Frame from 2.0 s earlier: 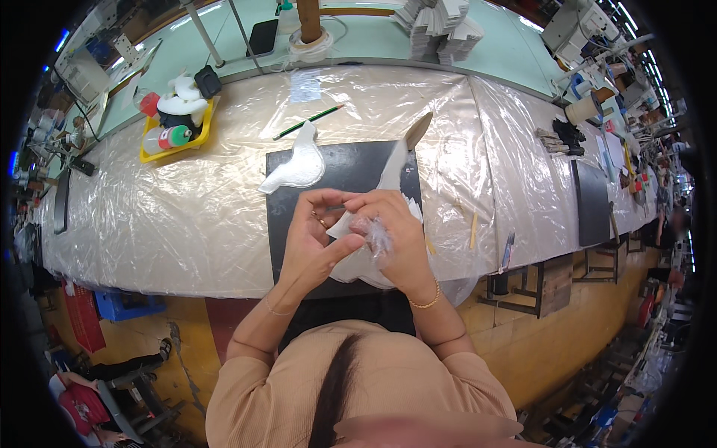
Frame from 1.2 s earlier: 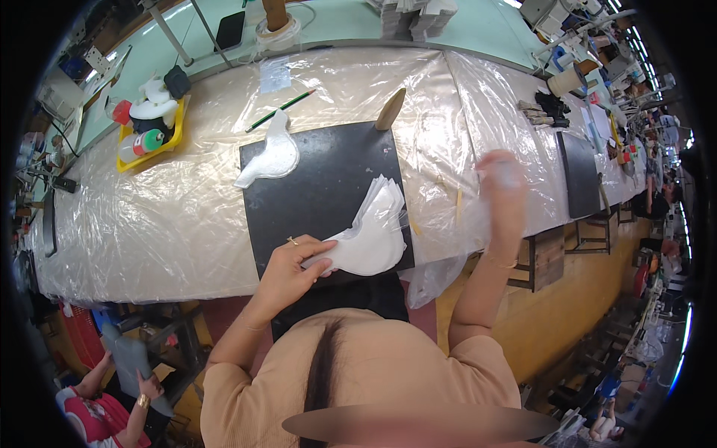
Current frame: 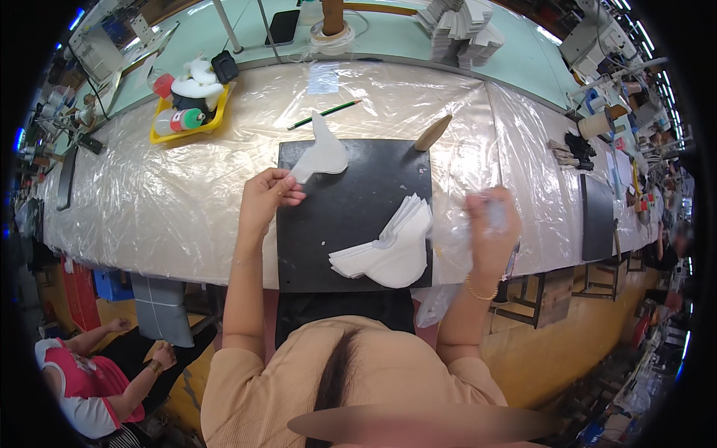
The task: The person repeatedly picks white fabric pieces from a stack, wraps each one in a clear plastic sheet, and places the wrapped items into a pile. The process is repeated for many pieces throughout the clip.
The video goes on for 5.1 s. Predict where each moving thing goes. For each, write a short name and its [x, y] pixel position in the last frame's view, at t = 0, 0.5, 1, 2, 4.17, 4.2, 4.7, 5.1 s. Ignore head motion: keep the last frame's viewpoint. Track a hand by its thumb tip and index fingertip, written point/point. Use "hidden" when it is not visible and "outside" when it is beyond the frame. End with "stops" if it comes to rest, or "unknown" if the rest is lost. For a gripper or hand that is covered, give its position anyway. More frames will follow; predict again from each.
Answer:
curved white fabric piece: [323, 155] [354, 198] [334, 191] [358, 184] [405, 271] [403, 268] hidden hidden
crumpled clear plastic film: [491, 215] [384, 214] [397, 218] [398, 225] [462, 234] [477, 226] [462, 299] hidden
left hand: [293, 175]/[293, 175] [341, 200]/[348, 195] [361, 216]/[361, 211] [359, 216]/[362, 210] [375, 271]/[381, 252] [371, 271]/[377, 253] [362, 261]/[356, 222] [380, 268]/[365, 231]
right hand: [463, 196]/[473, 196] [349, 224]/[363, 194] [373, 203]/[369, 203] [377, 209]/[367, 204] [454, 232]/[459, 217] [464, 225]/[467, 214] [455, 301]/[469, 291] [419, 258]/[426, 242]

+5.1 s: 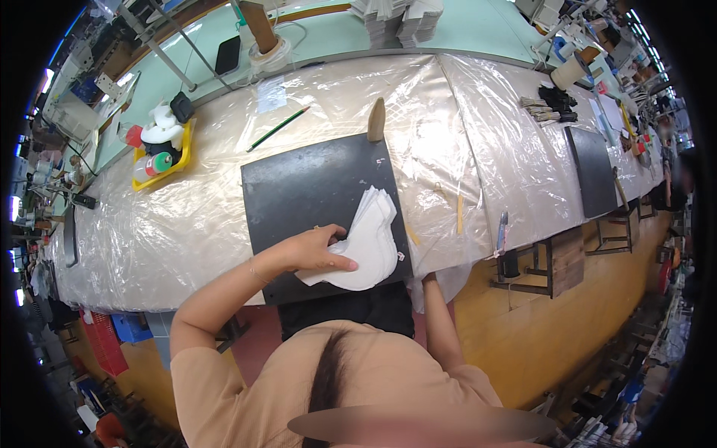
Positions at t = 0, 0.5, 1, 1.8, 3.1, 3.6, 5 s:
stack of white fabric pieces: [367, 246] [360, 250] [359, 249] [363, 254] [354, 225] [316, 277] [332, 234]
left hand: [355, 267]/[341, 233] [352, 267]/[340, 239] [352, 265]/[340, 236] [354, 277]/[339, 236] [353, 254]/[343, 196] [314, 296]/[309, 266] [342, 275]/[306, 205]
right hand: [410, 249]/[415, 232] [421, 275]/[424, 252] [431, 284]/[439, 263] [364, 253]/[386, 246] [388, 216]/[393, 197] [353, 206]/[366, 178] [372, 221]/[364, 174]

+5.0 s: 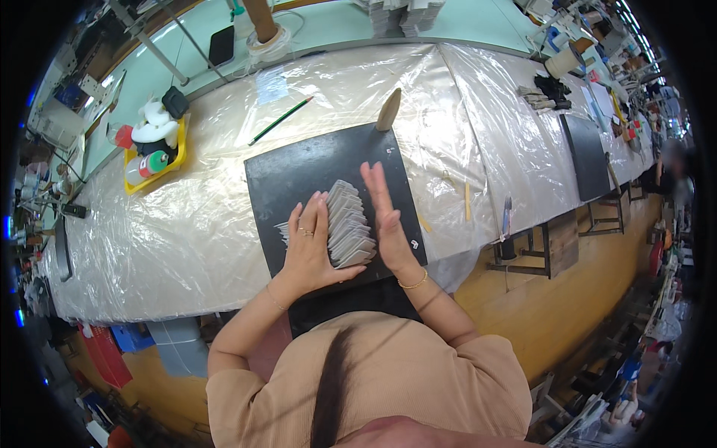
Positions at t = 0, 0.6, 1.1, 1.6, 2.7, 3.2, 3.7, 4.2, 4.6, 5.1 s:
stack of white fabric pieces: [345, 226] [342, 238] [337, 220] [326, 222] [328, 262] [352, 267] [368, 223] [361, 175] [409, 187] [421, 235]
yellow rubber band: hidden hidden hidden hidden [430, 262] [423, 282] [375, 301] [475, 251] [489, 208] [460, 239]
left hand: [357, 267]/[320, 198] [354, 255]/[329, 203] [342, 251]/[325, 198] [340, 262]/[324, 217] [352, 275]/[369, 229] [336, 311]/[364, 258] [353, 246]/[371, 211] [334, 182]/[358, 172] [384, 193]/[416, 186] [399, 242]/[411, 218]
right hand: [396, 213]/[378, 164] [340, 287]/[349, 202] [363, 231]/[367, 189] [445, 166]/[448, 166] [407, 273]/[446, 247] [385, 322]/[436, 238] [383, 344]/[377, 332] [524, 290]/[514, 291] [495, 232]/[495, 196] [464, 257]/[461, 189]

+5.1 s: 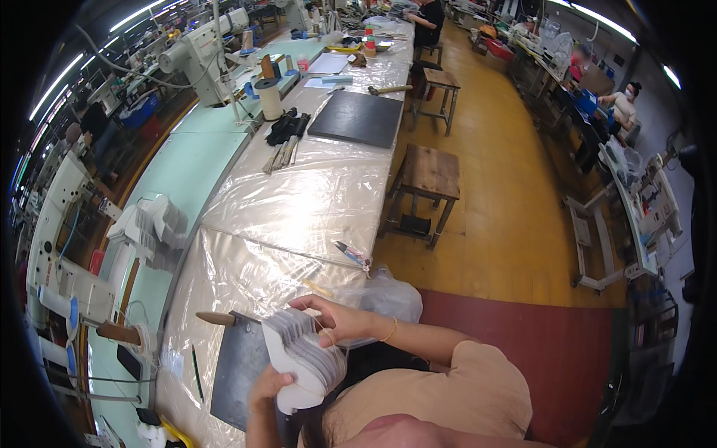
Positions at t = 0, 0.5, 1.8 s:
stack of white fabric pieces: [303, 356] [294, 367] [289, 257]
yellow rubber band: [319, 332] [288, 336] [291, 256]
left hand: [292, 378]/[301, 345] [302, 364]/[283, 336] [232, 361]/[230, 345]
right hand: [324, 344]/[290, 302] [320, 362]/[266, 328] [308, 240]/[294, 239]

